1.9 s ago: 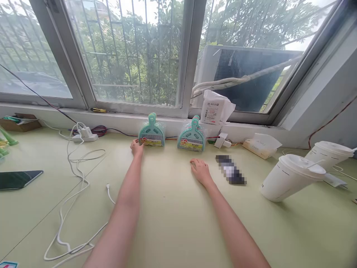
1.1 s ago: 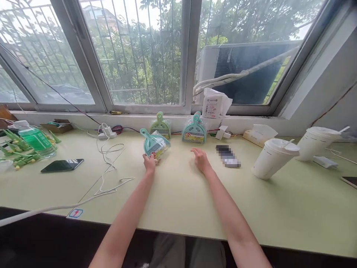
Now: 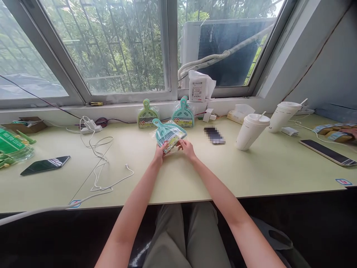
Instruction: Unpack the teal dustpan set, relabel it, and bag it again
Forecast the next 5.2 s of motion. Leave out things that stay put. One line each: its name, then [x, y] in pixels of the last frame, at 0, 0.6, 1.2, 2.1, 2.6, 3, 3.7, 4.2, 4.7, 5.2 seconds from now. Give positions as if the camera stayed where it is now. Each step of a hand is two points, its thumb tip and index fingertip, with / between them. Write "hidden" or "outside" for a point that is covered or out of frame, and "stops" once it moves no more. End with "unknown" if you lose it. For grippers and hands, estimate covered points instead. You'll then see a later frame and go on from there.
teal dustpan: [168, 135] [175, 135] [174, 144] [179, 140] [173, 141] [170, 143] [179, 152] [168, 149] stops
small teal brush: [169, 136] [176, 136] [176, 144] [180, 142] [174, 142] [171, 144] [175, 150] [197, 151] [200, 149] [199, 153]
colorful paper label: [173, 141] [180, 144] [182, 146] [185, 144] [180, 145] [212, 136] [229, 148] stops
clear plastic bag: [169, 134] [177, 135] [158, 138] [136, 140] [131, 140] stops
left hand: [168, 143]/[164, 141] [173, 147]/[172, 140] [142, 141]/[146, 142] [149, 148]/[148, 144] [165, 141]/[166, 140] [161, 141]/[163, 142] [169, 142]/[172, 146] [154, 142]/[155, 148] [149, 143]/[152, 146] [157, 145]/[157, 149]
right hand: [179, 139]/[177, 144] [182, 143]/[184, 142] [184, 144]/[185, 140] [187, 143]/[189, 141] [183, 143]/[184, 141] [215, 135]/[203, 136] [180, 142]/[178, 144] [196, 142]/[196, 143] [190, 142]/[190, 138] [194, 147]/[197, 138]

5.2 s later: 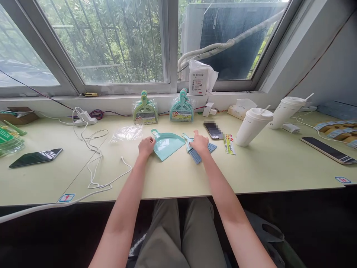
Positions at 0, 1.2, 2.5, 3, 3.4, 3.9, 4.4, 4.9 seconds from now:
teal dustpan: [167, 144] [184, 148] [182, 146] [172, 138] [170, 138] [171, 140] [171, 141] [170, 138]
small teal brush: [197, 149] [183, 146] [182, 146] [172, 141] [170, 139] [171, 142] [171, 143] [170, 139]
colorful paper label: [229, 144] [229, 144] [229, 144] [229, 144] [227, 146] [229, 168] [191, 149] [173, 147]
left hand: [154, 140]/[154, 143] [166, 145]/[169, 146] [165, 149]/[170, 149] [169, 139]/[168, 133] [162, 137]/[163, 136] [162, 138]/[164, 134] [168, 139]/[168, 135] [166, 135]/[167, 133]
right hand: [193, 142]/[195, 133] [178, 144]/[177, 141] [177, 146]/[175, 143] [173, 130]/[174, 127] [228, 158]/[226, 152] [237, 171]/[233, 165] [192, 150]/[188, 149] [181, 142]/[180, 141]

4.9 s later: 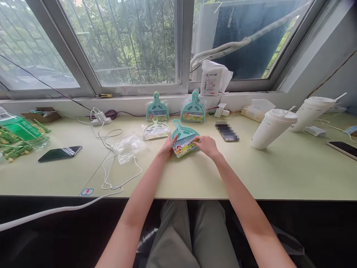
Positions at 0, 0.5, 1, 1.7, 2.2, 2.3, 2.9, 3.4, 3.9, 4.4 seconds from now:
teal dustpan: [184, 138] [183, 136] [184, 136] [181, 133] [182, 133] [182, 134] [183, 135] [188, 134] [188, 133] [187, 145]
small teal brush: [184, 139] [184, 137] [184, 137] [182, 134] [182, 133] [182, 134] [183, 135] [187, 134] [188, 133] [187, 144]
colorful paper label: [186, 147] [188, 144] [188, 143] [185, 139] [186, 139] [185, 141] [186, 140] [191, 139] [192, 138] [193, 145]
clear plastic bag: [129, 147] [129, 147] [129, 147] [129, 147] [129, 147] [129, 147] [125, 143] [127, 141] [155, 132] [155, 133]
left hand: [179, 135]/[179, 133] [182, 143]/[176, 131] [183, 140]/[179, 131] [180, 139]/[175, 130] [177, 136]/[174, 130] [172, 133]/[173, 131] [153, 137]/[158, 133] [143, 139]/[146, 131] [166, 142]/[163, 133] [159, 145]/[158, 139]
right hand: [194, 142]/[193, 142] [196, 139]/[198, 139] [196, 135]/[198, 137] [195, 136]/[199, 132] [187, 139]/[188, 137] [187, 139]/[188, 138] [190, 140]/[190, 138] [192, 139]/[193, 138] [194, 139]/[194, 136] [197, 144]/[195, 142]

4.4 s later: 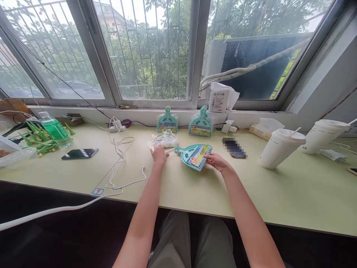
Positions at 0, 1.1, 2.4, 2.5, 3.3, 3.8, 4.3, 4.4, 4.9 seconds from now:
teal dustpan: [194, 156] [191, 150] [192, 143] [194, 142] [203, 137] [209, 136] [195, 142] stops
small teal brush: [194, 155] [191, 150] [193, 143] [194, 142] [203, 138] [208, 137] [195, 143] stops
colorful paper label: [200, 156] [195, 153] [196, 148] [198, 147] [206, 144] [216, 144] [197, 148] stops
clear plastic bag: [165, 142] [164, 135] [192, 132] [194, 130] [201, 125] [205, 127] [193, 132] [189, 135] [189, 135]
left hand: [167, 153]/[166, 148] [167, 143]/[169, 143] [182, 144]/[187, 145] [183, 144]/[189, 145] [192, 146]/[193, 139] [191, 144]/[193, 139] [188, 142]/[188, 139] [192, 147]/[190, 146] [192, 146]/[191, 147]
right hand: [203, 156]/[202, 154] [197, 153]/[198, 150] [197, 149]/[200, 147] [198, 149]/[201, 147] [206, 146]/[209, 145] [210, 146]/[213, 144] [198, 149]/[201, 147] [196, 151]/[199, 149] [196, 151]/[198, 148]

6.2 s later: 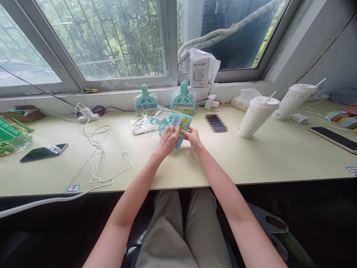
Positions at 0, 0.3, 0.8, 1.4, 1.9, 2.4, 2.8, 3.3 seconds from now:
teal dustpan: [175, 127] [174, 127] [175, 129] [181, 124] [185, 120] [181, 120] [181, 121] [170, 127]
small teal brush: [176, 127] [175, 126] [176, 128] [182, 123] [185, 120] [181, 120] [181, 122] [170, 127]
colorful paper label: [181, 129] [182, 126] [182, 128] [186, 126] [189, 127] [186, 126] [184, 127] [172, 130]
clear plastic bag: [170, 121] [169, 119] [170, 120] [176, 115] [184, 117] [181, 118] [180, 120] [170, 127]
left hand: [174, 136]/[180, 127] [178, 136]/[186, 126] [178, 136]/[184, 125] [180, 134]/[178, 119] [181, 131]/[180, 126] [178, 130]/[176, 127] [177, 131]/[173, 128] [164, 133]/[164, 132]
right hand: [180, 129]/[181, 128] [179, 129]/[180, 127] [180, 130]/[181, 128] [186, 127]/[187, 126] [191, 125]/[191, 125] [187, 125]/[188, 124] [186, 126]/[185, 127] [188, 134]/[184, 125]

